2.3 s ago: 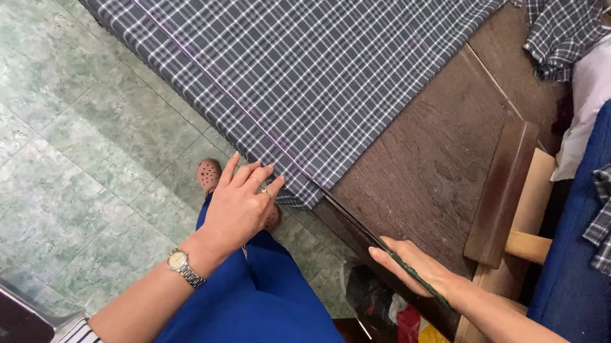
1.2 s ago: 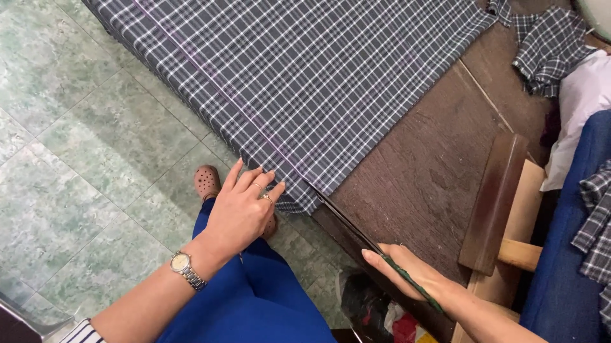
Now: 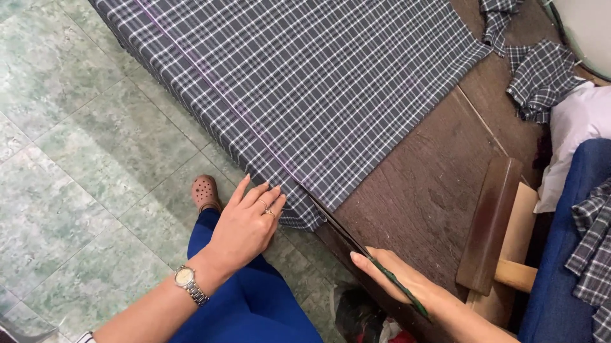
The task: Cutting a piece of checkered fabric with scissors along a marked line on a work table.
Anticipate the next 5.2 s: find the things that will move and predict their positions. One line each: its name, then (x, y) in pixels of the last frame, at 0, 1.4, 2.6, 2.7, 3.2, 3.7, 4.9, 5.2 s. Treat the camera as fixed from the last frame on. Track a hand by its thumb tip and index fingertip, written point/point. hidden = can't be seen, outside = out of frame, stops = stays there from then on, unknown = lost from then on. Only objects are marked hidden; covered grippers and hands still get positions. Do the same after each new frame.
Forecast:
large green-handled scissors: (363, 252) (349, 235) (325, 207) (324, 207) (314, 193) (312, 189) (293, 169) (285, 160)
narrow strip of checkered fabric: (218, 124) (206, 117) (196, 113) (196, 113) (196, 111) (193, 106) (203, 116) (207, 117)
left hand: (279, 213)/(285, 197) (278, 213)/(284, 196) (274, 217)/(283, 198) (273, 218)/(284, 198) (277, 213)/(286, 195) (271, 180)/(273, 187) (280, 189)/(246, 149) (281, 190)/(247, 149)
right hand: (354, 255)/(369, 280) (338, 238)/(361, 261) (312, 213)/(339, 226) (311, 214)/(340, 227) (299, 197)/(327, 215) (299, 195)/(330, 216) (310, 177)/(309, 182) (269, 165)/(305, 182)

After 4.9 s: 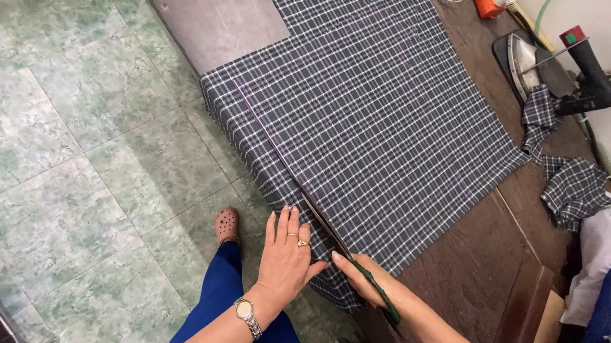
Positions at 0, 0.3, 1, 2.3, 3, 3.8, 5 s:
large green-handled scissors: (346, 252) (345, 249) (336, 233) (316, 201) (315, 199) (302, 178) (287, 156)
narrow strip of checkered fabric: (272, 189) (274, 188) (275, 188) (284, 194) (280, 189) (276, 183) (249, 147)
left hand: (329, 266)/(305, 225) (330, 267)/(305, 224) (329, 267)/(305, 226) (329, 268)/(305, 225) (296, 206)/(255, 138) (295, 207)/(252, 137) (268, 171)/(241, 123)
right hand: (359, 262)/(361, 270) (331, 252)/(361, 274) (320, 234)/(348, 256) (298, 201)/(326, 230) (300, 200)/(326, 223) (286, 180)/(312, 204) (275, 155)/(290, 182)

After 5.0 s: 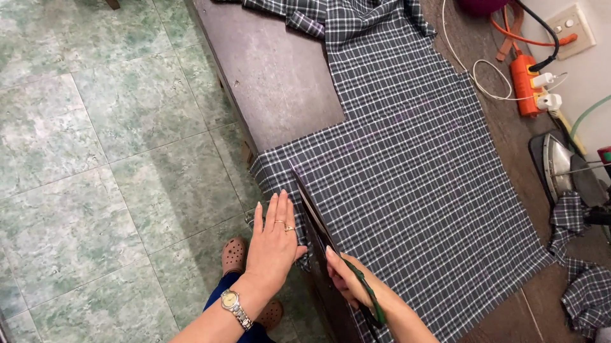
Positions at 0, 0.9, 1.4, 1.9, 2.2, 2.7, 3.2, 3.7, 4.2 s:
large green-handled scissors: (334, 250) (323, 225) (318, 218) (320, 231) (367, 259) (411, 313) outside outside hidden
narrow strip of checkered fabric: (292, 224) (283, 201) (282, 196) (281, 200) (286, 214) (304, 299) outside outside outside
left hand: (305, 248)/(290, 201) (305, 248)/(289, 199) (303, 247)/(289, 200) (303, 246)/(291, 208) (291, 243)/(293, 240) (310, 305)/(306, 292) (516, 306)/(510, 300) outside outside
right hand: (323, 248)/(334, 277) (311, 226)/(329, 254) (305, 220)/(324, 247) (323, 233)/(310, 239) (342, 270)/(365, 284) (367, 328)/(387, 333) outside outside unknown

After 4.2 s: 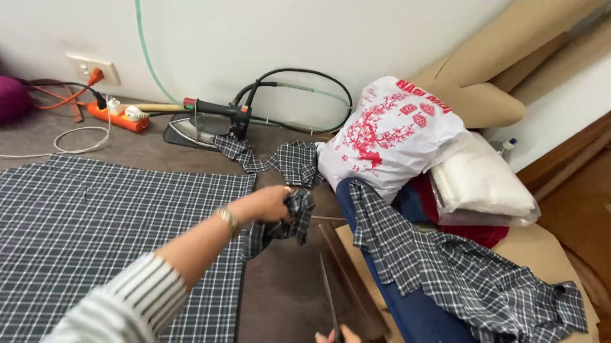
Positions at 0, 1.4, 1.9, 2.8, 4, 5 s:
large green-handled scissors: hidden (302, 310) (302, 310) (302, 310) (307, 310) outside
narrow strip of checkered fabric: (286, 219) hidden hidden (300, 176) (300, 176) hidden
left hand: (285, 218)/(291, 210) outside (6, 337)/(27, 306) outside outside/(31, 319) outside/(194, 331)

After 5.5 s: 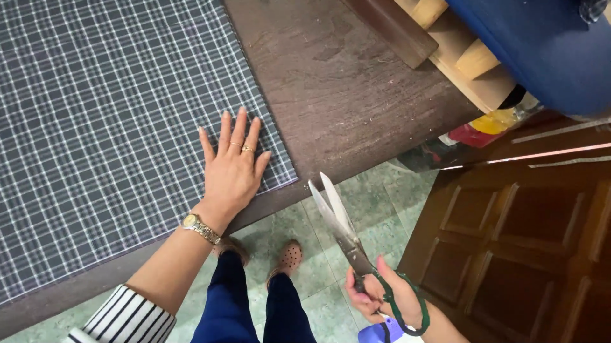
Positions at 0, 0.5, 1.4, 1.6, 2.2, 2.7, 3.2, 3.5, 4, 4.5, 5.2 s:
large green-handled scissors: (355, 253) (342, 260) (323, 236) (321, 234) (323, 238) (318, 238) (322, 240) (322, 242) (326, 241) (326, 242) (322, 235)
left hand: (270, 152)/(257, 118) (277, 156)/(269, 120) (287, 173)/(280, 127) (286, 172)/(279, 126) (286, 171)/(279, 126) (285, 168)/(277, 124) (282, 164)/(277, 123) (263, 186)/(282, 162) stops
right hand: (379, 255)/(343, 284) (359, 260)/(369, 294) (333, 273)/(332, 243) (328, 278)/(331, 243) (316, 254)/(327, 262) (314, 243)/(324, 266) (319, 248)/(323, 252) (316, 255)/(320, 275) (322, 260)/(319, 277) (321, 259)/(322, 278) (313, 250)/(318, 268)

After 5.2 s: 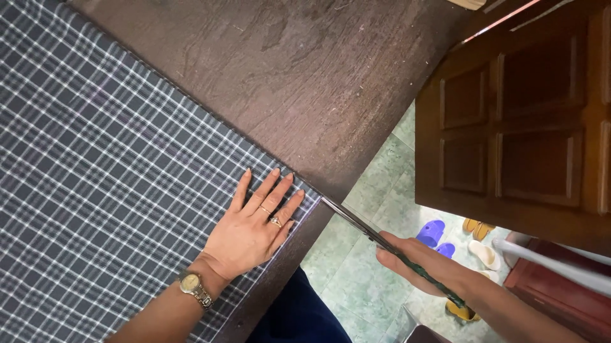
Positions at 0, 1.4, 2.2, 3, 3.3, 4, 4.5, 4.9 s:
large green-handled scissors: (380, 240) (365, 227) (363, 228) (342, 216) (338, 214) (334, 211) (326, 207) (316, 206)
left hand: (295, 225)/(303, 191) (292, 220)/(288, 194) (282, 218)/(281, 187) (235, 192)/(242, 153) (236, 193)/(242, 153) (237, 191)/(242, 152) (237, 192)/(236, 149) (236, 195)/(233, 150)
right hand: (375, 254)/(387, 266) (361, 237)/(375, 250) (361, 240)/(377, 255) (335, 226)/(351, 241) (333, 225)/(342, 240) (323, 219)/(327, 228) (316, 214)/(310, 224) (308, 216)/(321, 236)

